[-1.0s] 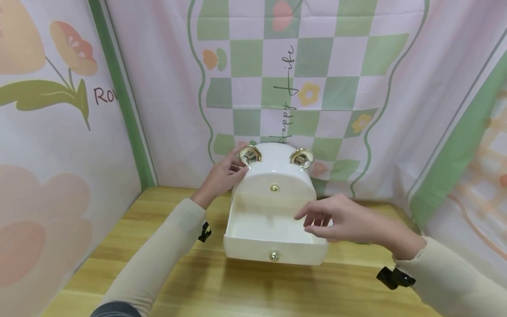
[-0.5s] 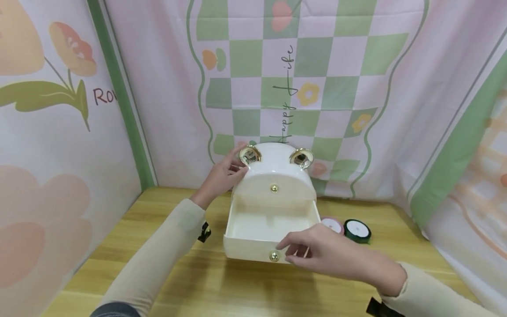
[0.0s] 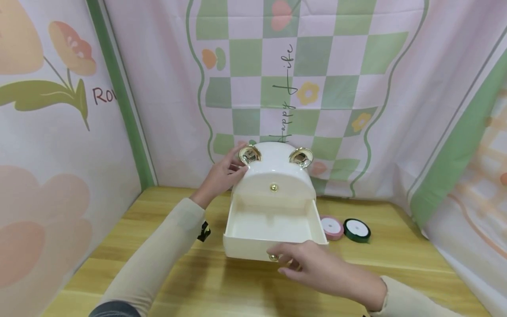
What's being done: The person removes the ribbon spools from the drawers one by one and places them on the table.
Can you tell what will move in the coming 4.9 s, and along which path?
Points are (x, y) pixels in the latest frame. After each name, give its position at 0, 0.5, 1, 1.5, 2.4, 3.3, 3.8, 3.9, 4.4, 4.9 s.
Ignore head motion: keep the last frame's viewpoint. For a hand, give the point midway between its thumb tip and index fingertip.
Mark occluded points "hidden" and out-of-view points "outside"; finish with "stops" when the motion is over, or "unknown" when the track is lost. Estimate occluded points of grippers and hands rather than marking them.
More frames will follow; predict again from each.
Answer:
white rectangular drawer with gold knob: (274, 234) (274, 233) (272, 221) (272, 214) (272, 209) stops
right hand: (283, 264) (280, 256) (280, 237) (278, 221) (280, 214) (277, 230) (276, 229) (276, 229) (277, 232) (277, 243)

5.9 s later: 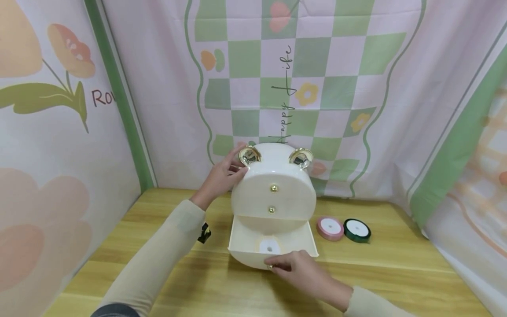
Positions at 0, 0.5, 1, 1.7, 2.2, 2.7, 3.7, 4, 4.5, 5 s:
cream ribbon spool: (269, 247) (269, 247) (269, 247) (269, 247) (269, 247) (269, 247) (270, 259) (271, 259) (270, 256) (271, 249)
right hand: (278, 267) (277, 275) (277, 282) (280, 284) (285, 257) (283, 251) (281, 256) (280, 257) (282, 255) (282, 250)

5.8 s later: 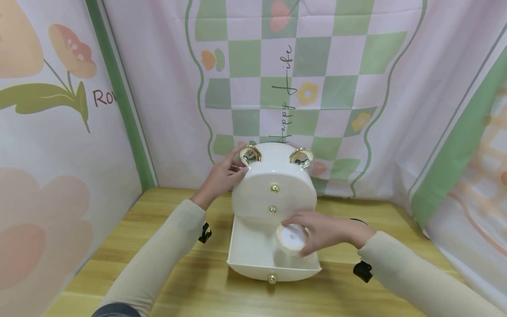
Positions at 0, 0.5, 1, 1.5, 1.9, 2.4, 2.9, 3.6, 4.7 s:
cream ribbon spool: (292, 238) (337, 231) (371, 227) (393, 235) stops
right hand: (302, 239) (344, 233) (379, 229) (404, 232) (398, 233) (398, 230) (385, 221) (349, 228) (295, 270)

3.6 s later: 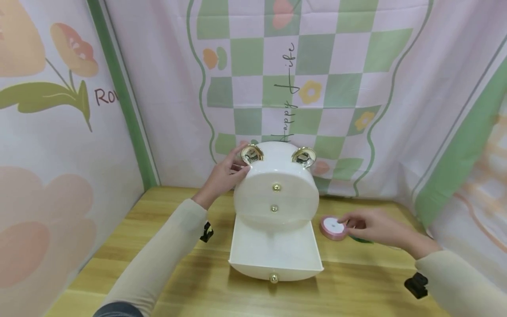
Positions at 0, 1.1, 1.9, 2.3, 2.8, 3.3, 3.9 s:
white curved drawer with gold knob: (275, 255) (275, 255) (274, 256) (274, 255) (275, 249) (275, 239) (274, 231)
right hand: (351, 228) (297, 270) (283, 286) (282, 284) (281, 272) (281, 255) (281, 240)

